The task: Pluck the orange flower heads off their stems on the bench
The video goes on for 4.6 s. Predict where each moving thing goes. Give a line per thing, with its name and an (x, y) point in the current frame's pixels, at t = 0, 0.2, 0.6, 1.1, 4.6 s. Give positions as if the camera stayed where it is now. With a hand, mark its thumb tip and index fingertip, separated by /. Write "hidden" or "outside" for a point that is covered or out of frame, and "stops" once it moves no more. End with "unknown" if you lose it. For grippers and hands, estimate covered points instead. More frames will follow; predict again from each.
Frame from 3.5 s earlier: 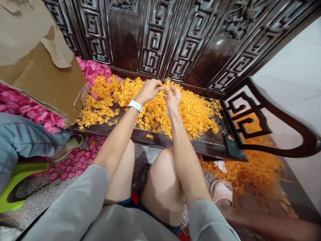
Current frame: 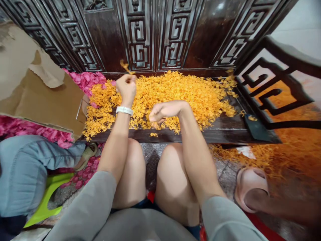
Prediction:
thin orange flower stem: (128, 70) (125, 72) (142, 69) (149, 87) (142, 71)
left hand: (140, 77)/(138, 82) (137, 71)/(136, 77) (151, 72)/(151, 79) (156, 88)/(150, 91) (143, 84)/(143, 92)
right hand: (148, 122)/(157, 122) (151, 94)/(152, 91) (148, 99)/(151, 83) (153, 90)/(153, 91) (221, 84)/(220, 86)

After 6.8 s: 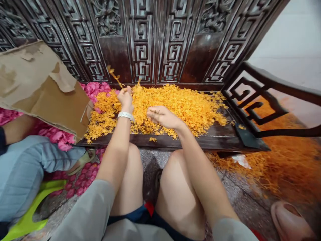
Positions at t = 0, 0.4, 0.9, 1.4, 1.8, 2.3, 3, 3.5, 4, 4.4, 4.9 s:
thin orange flower stem: (117, 80) (139, 76) (146, 82) (134, 78) (124, 86) (139, 78) (126, 82) (151, 86) (138, 87) (143, 89) (136, 87)
left hand: (131, 83)/(131, 90) (147, 86)/(143, 92) (148, 92)/(146, 93) (138, 89)/(137, 89) (124, 86)/(122, 93) (149, 85)/(144, 91) (131, 80)/(129, 89) (162, 93)/(157, 92) (159, 92)/(155, 95) (150, 89)/(148, 92) (146, 83)/(142, 88)
right hand: (148, 110)/(153, 117) (156, 92)/(154, 91) (147, 102)/(150, 108) (136, 111)/(147, 115) (138, 154)/(142, 150) (163, 90)/(155, 96) (159, 95)/(154, 106) (155, 103)/(159, 106) (156, 98)/(164, 106) (154, 106)/(157, 109) (153, 110)/(156, 113)

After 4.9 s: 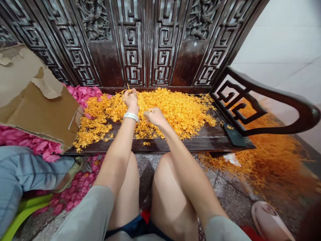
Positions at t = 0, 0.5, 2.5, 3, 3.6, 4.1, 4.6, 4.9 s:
thin orange flower stem: (127, 90) (116, 95) (109, 93) (131, 90) (115, 95) (123, 91) (120, 93) (119, 93)
left hand: (137, 86)/(134, 91) (120, 83)/(119, 94) (115, 88)/(111, 94) (148, 90)/(143, 94) (120, 93)/(118, 96) (132, 87)/(128, 93) unknown
right hand: (145, 114)/(147, 117) (159, 101)/(169, 99) (153, 108)/(147, 112) (145, 100)/(143, 103) (146, 116)/(153, 100) (138, 105)/(145, 117) (155, 98)/(152, 95) (147, 110)/(164, 92)

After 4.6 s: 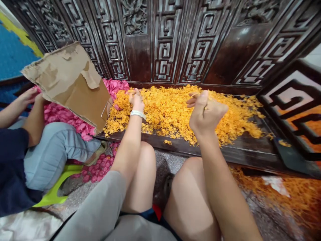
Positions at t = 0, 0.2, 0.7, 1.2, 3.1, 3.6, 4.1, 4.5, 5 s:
thin orange flower stem: (148, 89) (147, 90) (166, 93) (146, 92) (137, 90) (144, 90) (143, 85) (159, 88) (215, 100)
right hand: (189, 95)/(184, 92) (174, 108)/(196, 89) (168, 98)/(166, 100) (166, 112)/(164, 119) (161, 121)/(163, 121) (160, 116)/(169, 124) (164, 113)/(167, 121) (174, 111)/(180, 100) unknown

